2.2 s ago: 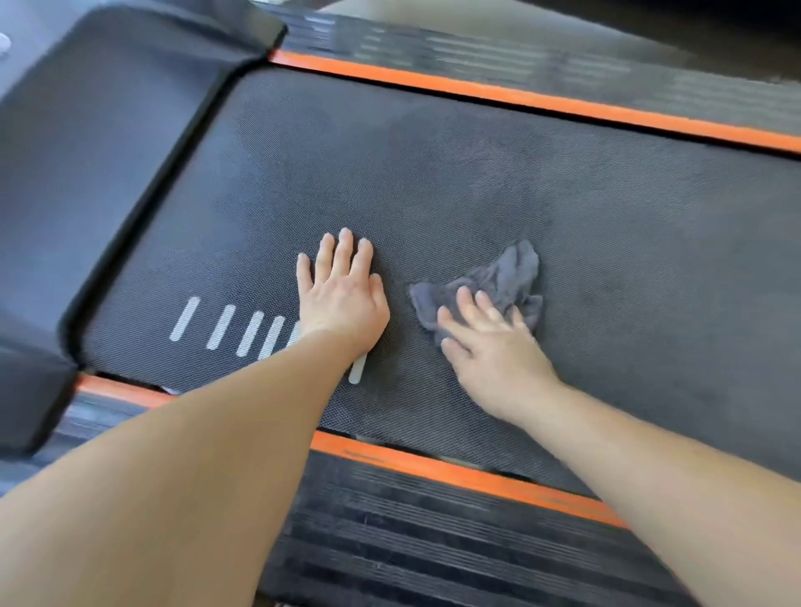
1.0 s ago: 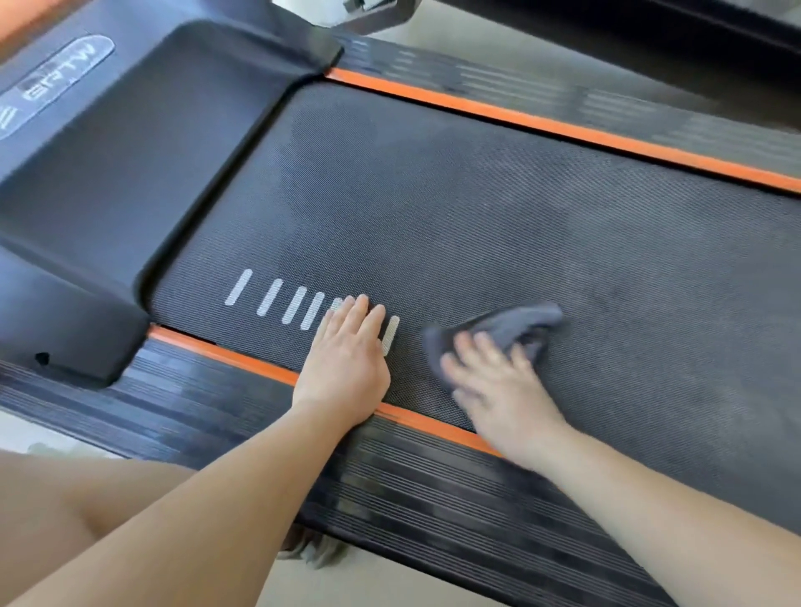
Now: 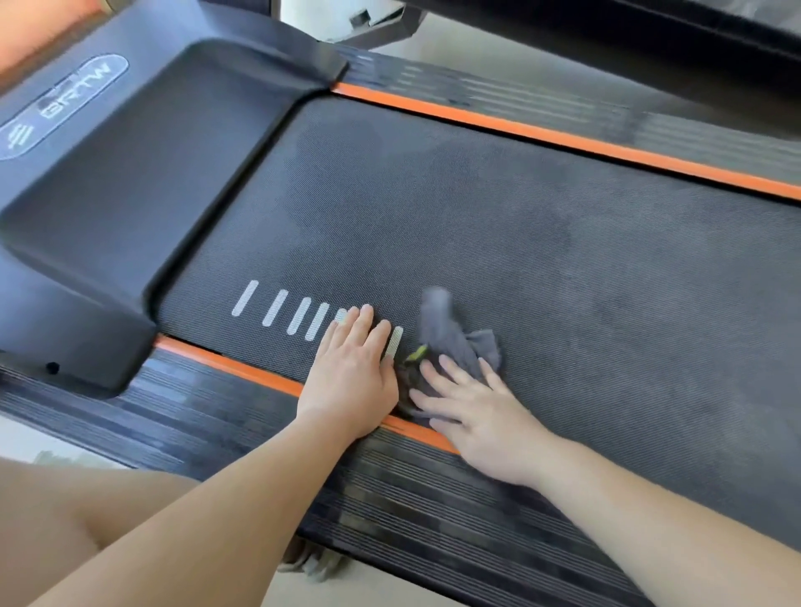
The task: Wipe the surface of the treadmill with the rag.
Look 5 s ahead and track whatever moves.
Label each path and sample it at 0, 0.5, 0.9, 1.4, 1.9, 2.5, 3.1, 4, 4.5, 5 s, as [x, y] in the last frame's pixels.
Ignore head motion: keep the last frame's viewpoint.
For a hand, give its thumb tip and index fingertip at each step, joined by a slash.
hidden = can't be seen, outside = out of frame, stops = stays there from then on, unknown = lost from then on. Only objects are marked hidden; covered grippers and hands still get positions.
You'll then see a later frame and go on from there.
yellow-green and gray rag: [446, 353] [454, 345] [465, 320] [450, 357] [394, 315] [441, 345] [413, 334] [409, 329] [506, 367] [530, 376]
left hand: [386, 356]/[383, 323] [383, 356]/[384, 323] [380, 355]/[384, 324] [403, 340]/[409, 304] [410, 341]/[395, 305] [447, 383]/[459, 357] [410, 363]/[423, 330] [414, 355]/[416, 327] [536, 424]/[521, 391] [529, 416]/[535, 373]
right hand: [438, 416]/[410, 391] [438, 395]/[421, 369] [435, 368]/[420, 340] [442, 360]/[431, 331] [555, 423]/[582, 350] stops

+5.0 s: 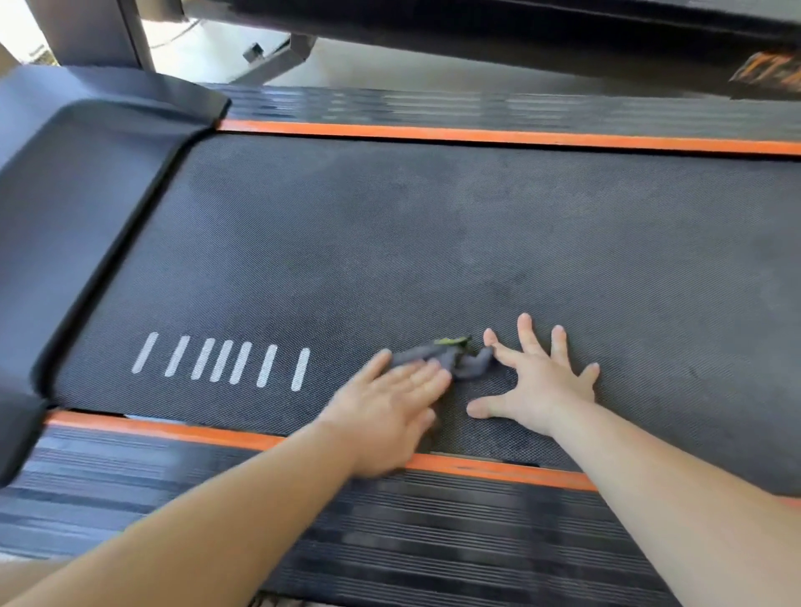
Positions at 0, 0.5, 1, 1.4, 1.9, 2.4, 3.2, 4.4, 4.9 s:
yellow-green and gray rag: [429, 370] [406, 349] [455, 385] [440, 391] [394, 350] [438, 369] [471, 357] [437, 308] [478, 346]
left hand: [426, 411]/[440, 366] [423, 384]/[424, 348] [450, 420]/[465, 393] [421, 386]/[402, 375] [394, 328]/[390, 306] [479, 451]/[499, 436] [471, 408]/[479, 357] [427, 326]/[423, 292] [497, 394]/[493, 351]
right hand: [461, 408]/[485, 330] [463, 409]/[485, 330] [461, 407]/[486, 328] [464, 409]/[486, 329] [466, 410]/[488, 327] [514, 430]/[557, 333] stops

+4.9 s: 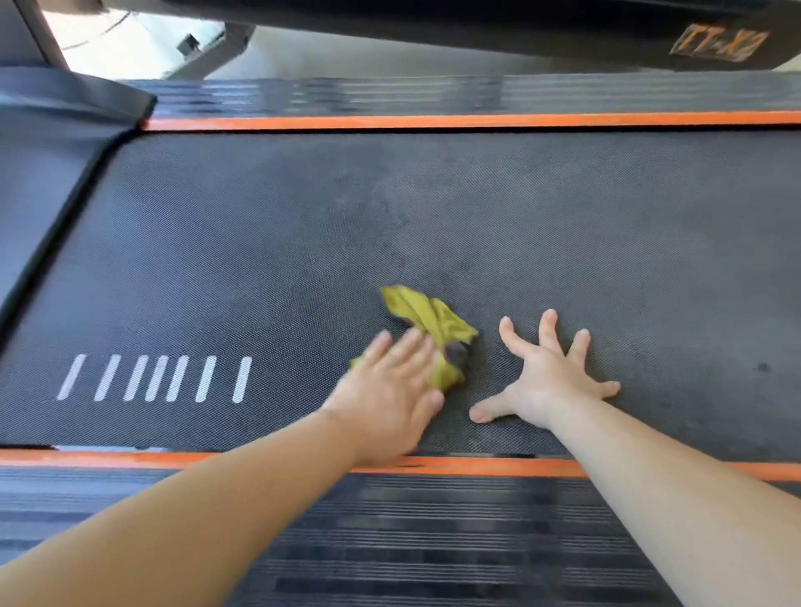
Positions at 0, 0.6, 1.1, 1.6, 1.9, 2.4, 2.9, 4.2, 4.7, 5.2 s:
yellow-green and gray rag: [419, 340] [415, 333] [407, 326] [412, 328] [366, 304] [402, 373] [413, 363] [409, 367] [404, 333] [391, 297]
left hand: [436, 389]/[438, 343] [394, 337]/[394, 310] [407, 356]/[401, 324] [434, 378]/[441, 336] [384, 333]/[388, 302] [414, 423]/[426, 378] [443, 412]/[428, 354] [425, 392]/[434, 358] [416, 373]/[442, 338] [414, 318]/[422, 289]

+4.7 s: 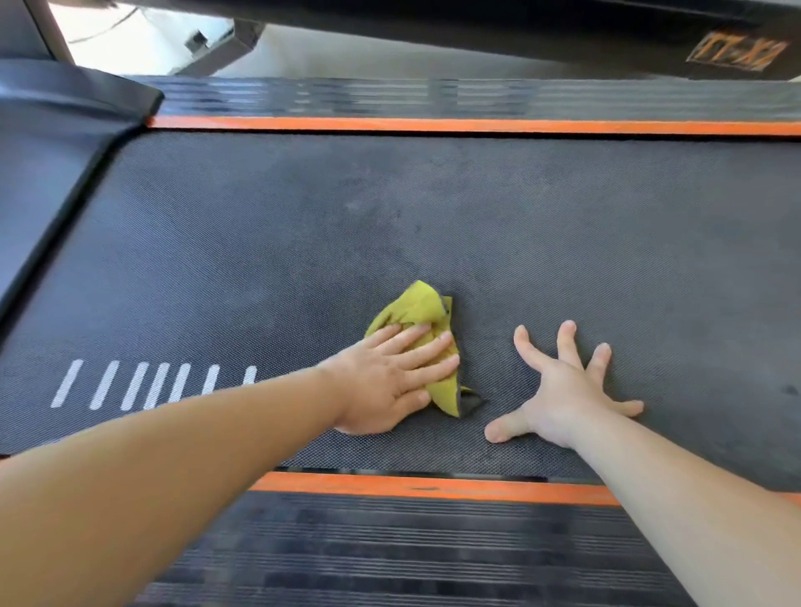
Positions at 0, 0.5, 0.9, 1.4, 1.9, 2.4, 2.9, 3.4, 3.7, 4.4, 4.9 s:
yellow-green and gray rag: [418, 345] [404, 306] [378, 352] [422, 424] [374, 340] [448, 333] [406, 273] [447, 323] [429, 297] [422, 364] [425, 358]
left hand: [431, 388]/[458, 351] [428, 329]/[436, 298] [380, 387]/[386, 360] [398, 467]/[423, 437] [399, 360]/[401, 318] [465, 361]/[488, 331] [442, 294]/[445, 259] [481, 375]/[498, 335] [461, 346]/[472, 311] [431, 435]/[464, 378] [439, 411]/[459, 358]

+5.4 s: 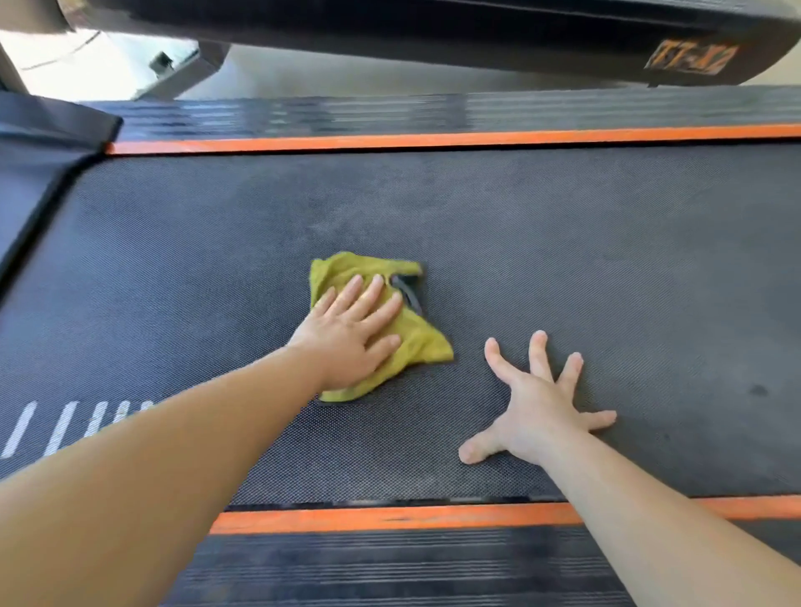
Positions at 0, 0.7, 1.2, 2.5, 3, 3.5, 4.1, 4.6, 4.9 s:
yellow-green and gray rag: [370, 323] [404, 349] [327, 288] [372, 247] [346, 235] [358, 247] [361, 249] [407, 204] [362, 202]
left hand: [398, 337]/[401, 295] [417, 361]/[430, 315] [364, 293]/[350, 256] [386, 254]/[399, 220] [364, 231]/[358, 196] [391, 251]/[391, 218] [396, 245]/[391, 204] [436, 188]/[419, 157] [359, 182]/[349, 154]
right hand: [453, 467]/[482, 341] [456, 465]/[486, 339] [429, 252]/[450, 226] [432, 253]/[441, 239] [433, 250]/[441, 237] [431, 247]/[439, 236] [435, 226]/[447, 213] [442, 224]/[448, 218] [432, 218]/[446, 203]

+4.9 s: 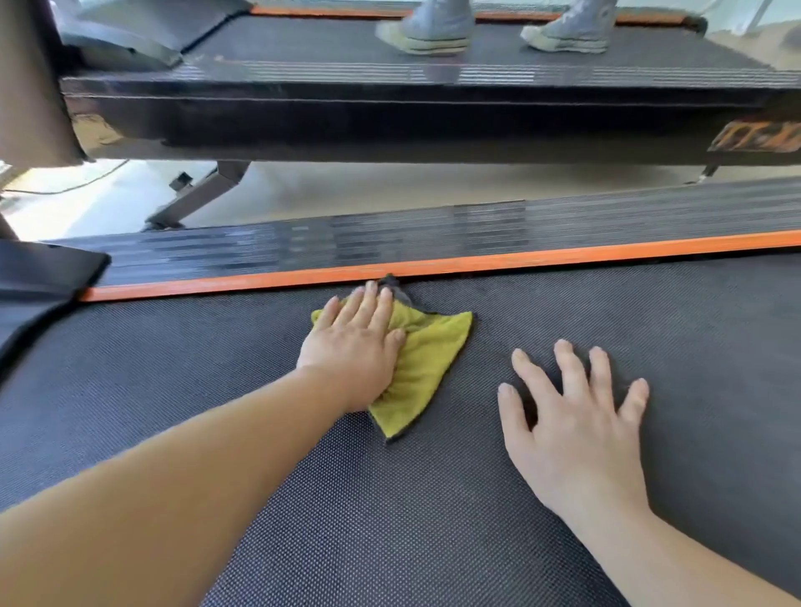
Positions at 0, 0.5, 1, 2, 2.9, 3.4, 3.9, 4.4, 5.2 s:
yellow-green and gray rag: [398, 350] [390, 353] [367, 324] [361, 322] [382, 324] [434, 387] [439, 391] [445, 327] [487, 325]
left hand: [394, 327]/[379, 287] [379, 327]/[369, 294] [377, 315]/[355, 272] [430, 320]/[450, 289] [399, 328]/[396, 285] [463, 428]/[476, 370] [479, 431]/[482, 370] [502, 327]/[471, 291] [510, 372]/[516, 325]
right hand: [509, 388]/[519, 352] [518, 389]/[523, 354] [514, 392]/[521, 356] [514, 389]/[520, 353] [511, 392]/[519, 356] [512, 392]/[518, 359] [515, 389]/[515, 352] [583, 404]/[586, 349] [582, 405]/[583, 355]

